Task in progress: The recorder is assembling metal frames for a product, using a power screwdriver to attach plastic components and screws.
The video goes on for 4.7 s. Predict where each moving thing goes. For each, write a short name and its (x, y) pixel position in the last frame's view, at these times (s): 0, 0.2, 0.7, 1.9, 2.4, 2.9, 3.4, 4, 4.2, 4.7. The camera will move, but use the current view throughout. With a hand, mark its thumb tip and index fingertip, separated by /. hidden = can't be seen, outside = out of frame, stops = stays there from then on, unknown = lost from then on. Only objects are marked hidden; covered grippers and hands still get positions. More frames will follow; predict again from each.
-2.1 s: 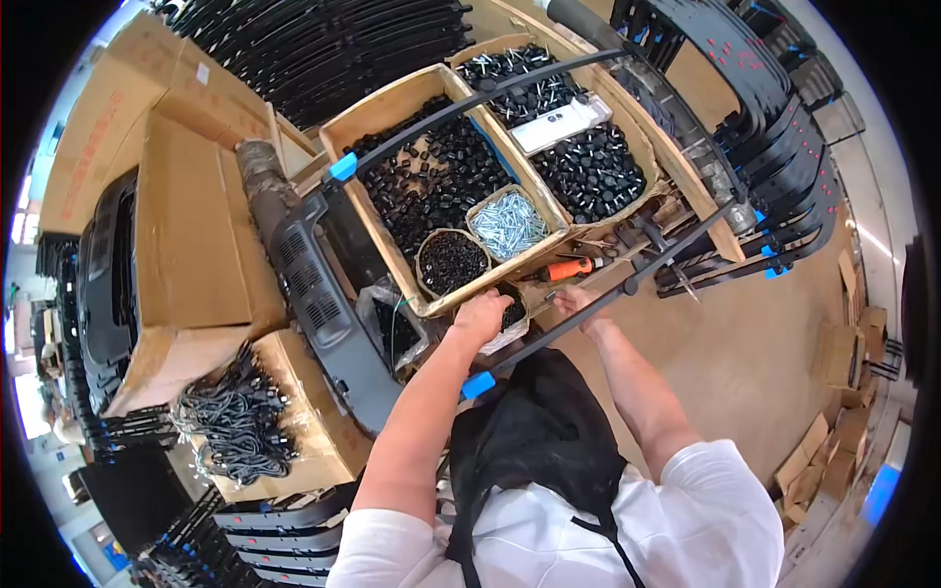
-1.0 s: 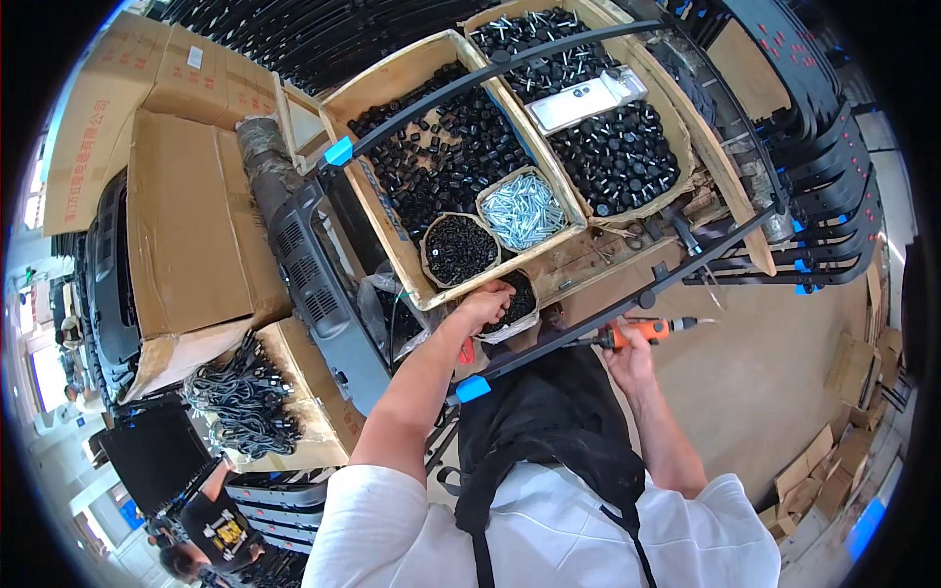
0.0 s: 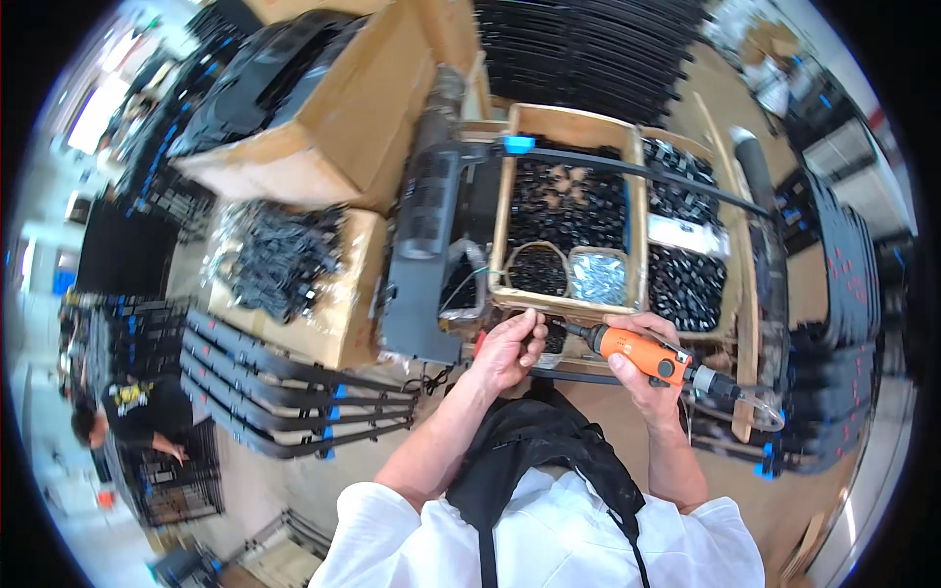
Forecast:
orange power screwdriver: (644, 357) (603, 332) (485, 258) (395, 221) (394, 211) (494, 328) (531, 417) (484, 379) (473, 379) (469, 370)
handful of small black screws: (528, 338) (501, 336) (450, 295) (450, 301) (450, 303) (455, 353) (483, 413) (478, 408) (468, 402) (460, 399)
left hand: (530, 310)/(540, 321) (496, 302)/(509, 312) (440, 265)/(454, 267) (451, 280)/(470, 283) (451, 281)/(464, 283) (450, 321)/(460, 330) (478, 388)/(491, 388) (473, 385)/(488, 388) (470, 383)/(484, 390) (462, 380)/(470, 379)
right hand: (611, 362)/(634, 322) (572, 340)/(589, 297) (465, 275)/(476, 234) (393, 239)/(392, 218) (392, 234)/(389, 200) (480, 346)/(490, 301) (511, 427)/(513, 391) (471, 386)/(469, 354) (460, 389)/(456, 362) (462, 384)/(454, 355)

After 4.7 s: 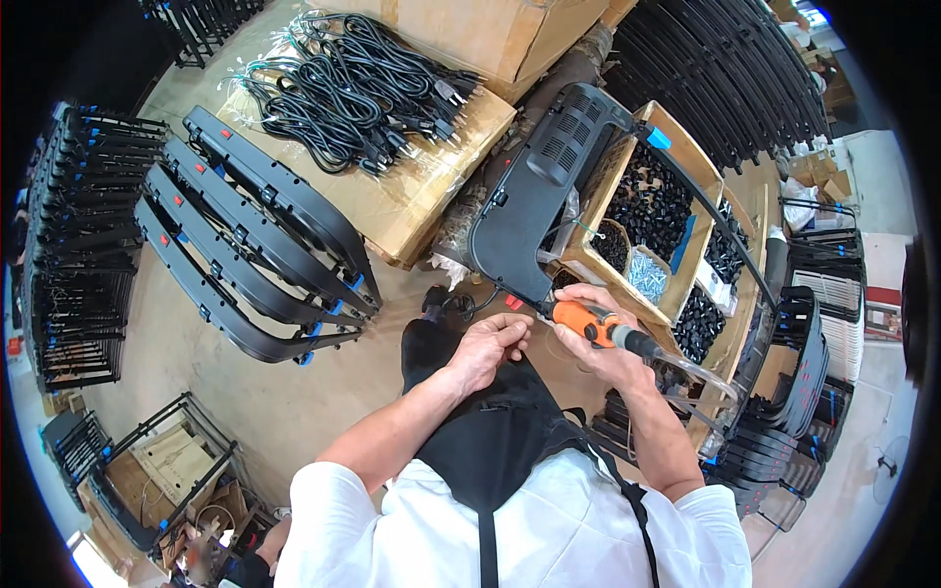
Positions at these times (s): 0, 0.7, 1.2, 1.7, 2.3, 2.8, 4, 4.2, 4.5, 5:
orange power screwdriver: (587, 323) (594, 329) (554, 303) (540, 300) (590, 280) (556, 232) (667, 178) (700, 148) (703, 122) (685, 102)
handful of small black screws: (510, 341) (506, 320) (507, 326) (496, 325) (494, 279) (503, 278) (568, 202) (612, 177) (629, 193) (616, 180)
left hand: (523, 322)/(529, 324) (505, 292)/(518, 297) (511, 305)/(527, 311) (500, 304)/(513, 316) (491, 245)/(508, 254) (500, 250)/(521, 254) (568, 173)/(581, 178) (604, 150)/(620, 159) (631, 173)/(641, 184) (621, 163)/(628, 174)
right hand: (561, 333)/(567, 300) (559, 338)/(573, 299) (526, 310)/(530, 277) (518, 308)/(518, 275) (552, 290)/(569, 246) (522, 240)/(533, 201) (636, 185)/(648, 149) (676, 147)/(685, 127) (683, 117)/(689, 104) (666, 102)/(668, 89)

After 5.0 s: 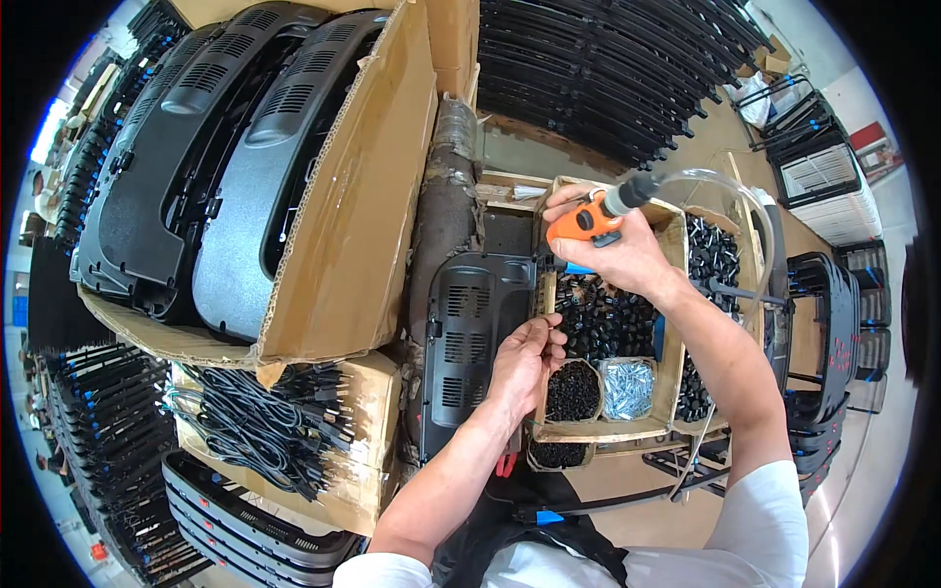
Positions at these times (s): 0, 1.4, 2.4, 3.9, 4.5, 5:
orange power screwdriver: (587, 220) (595, 231) (530, 210) (481, 251) (576, 281) outside
handful of small black screws: (544, 344) (523, 295) (509, 350) (508, 382) (493, 448) hidden
left hand: (542, 321)/(558, 320) (503, 263)/(515, 264) (501, 325)/(516, 325) (492, 362)/(507, 354) (484, 427)/(500, 420) (588, 490)/(585, 471)
right hand: (558, 247)/(556, 209) (556, 265)/(550, 221) (495, 251)/(493, 225) (434, 307)/(431, 276) (509, 363)/(517, 298) (692, 583)/(718, 563)

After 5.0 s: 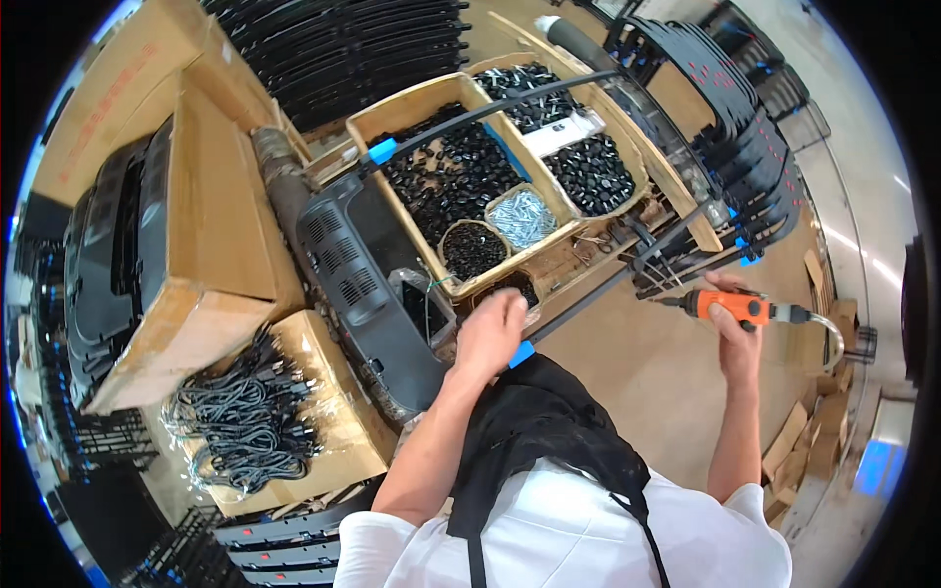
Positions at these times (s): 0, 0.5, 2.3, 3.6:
orange power screwdriver: (731, 307) (573, 278) (552, 268) (552, 268)
black metal frame with vented plastic cover: (360, 297) (360, 304) outside (305, 514)
left hand: (522, 300)/(516, 293) (539, 319)/(513, 342) outside (397, 545)/(402, 546)
right hand: (713, 313)/(722, 279) (590, 270)/(582, 275) (629, 495)/(591, 448) (576, 447)/(576, 436)

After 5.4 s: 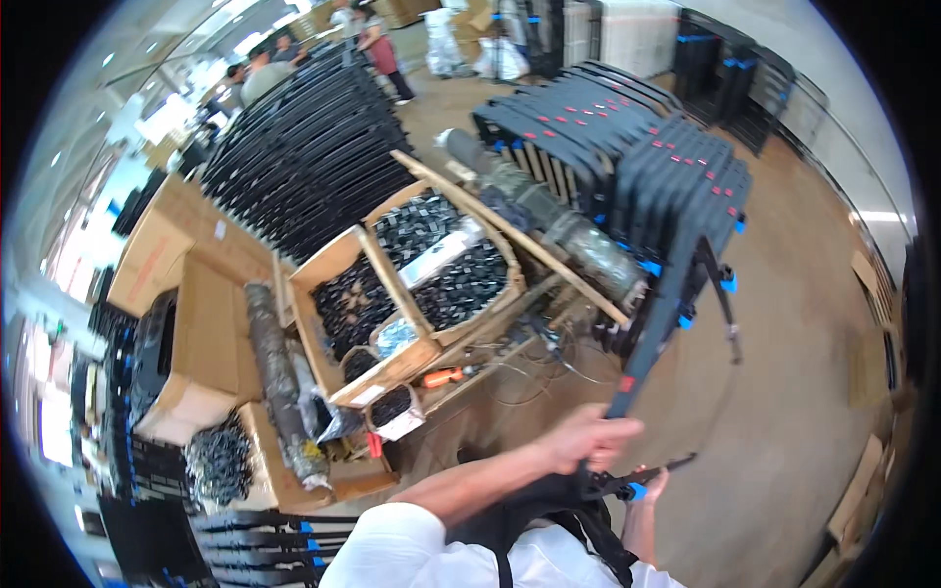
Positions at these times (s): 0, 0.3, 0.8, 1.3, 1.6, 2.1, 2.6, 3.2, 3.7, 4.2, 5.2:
black metal frame with blue tape: (647, 345) (414, 297) (272, 397) (291, 384) (285, 397) (284, 388) stops
black pistol-grip air tool: (541, 329) (541, 329) (541, 329) (541, 329) (549, 320) (582, 343) (653, 239) (649, 245) (648, 253) (651, 219) (510, 133)
left hand: (639, 428)/(613, 440) (424, 378)/(428, 382) (312, 429)/(318, 429) (305, 435)/(299, 439) (293, 431)/(281, 432) (467, 289)/(474, 289) (649, 203)/(661, 221) (647, 216)/(653, 225) (650, 222)/(656, 231) (642, 181)/(646, 192) (497, 107)/(506, 116)
right hand: (675, 487)/(661, 485) (742, 399)/(731, 401) (559, 305)/(559, 307) (545, 364)/(544, 362) (548, 331)/(566, 313) (586, 359)/(598, 345) (646, 247)/(657, 263) (637, 251)/(656, 259) (641, 268)/(649, 279) (627, 225)/(638, 234) (503, 136)/(516, 144)

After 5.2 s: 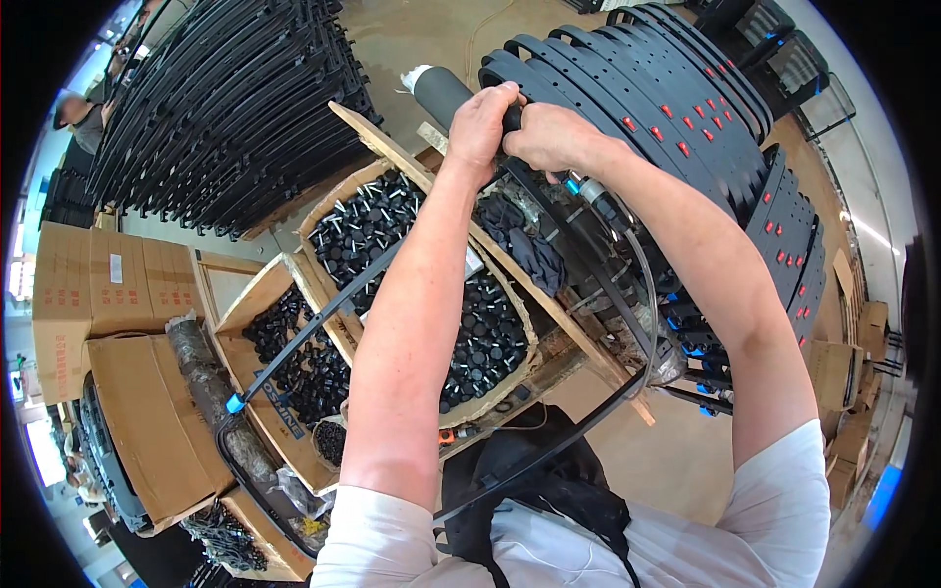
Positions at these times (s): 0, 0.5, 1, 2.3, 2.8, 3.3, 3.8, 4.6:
black pistol-grip air tool: (522, 129) (535, 129) (443, 167) (322, 282) (345, 334) (491, 533) (493, 521) (506, 507)
left hand: (511, 83)/(524, 100) (516, 85)/(527, 97) (385, 146)/(407, 150) (269, 271)/(290, 271) (278, 356)/(303, 339) (475, 536)/(488, 523) (471, 536)/(481, 523) (484, 531)/(492, 517)
right hand: (517, 146)/(537, 161) (524, 154)/(533, 159) (416, 215)/(435, 212) (314, 317)/(326, 311) (332, 394)/(358, 372) (489, 555)/(520, 544) (494, 544)/(513, 524) (502, 535)/(511, 512)

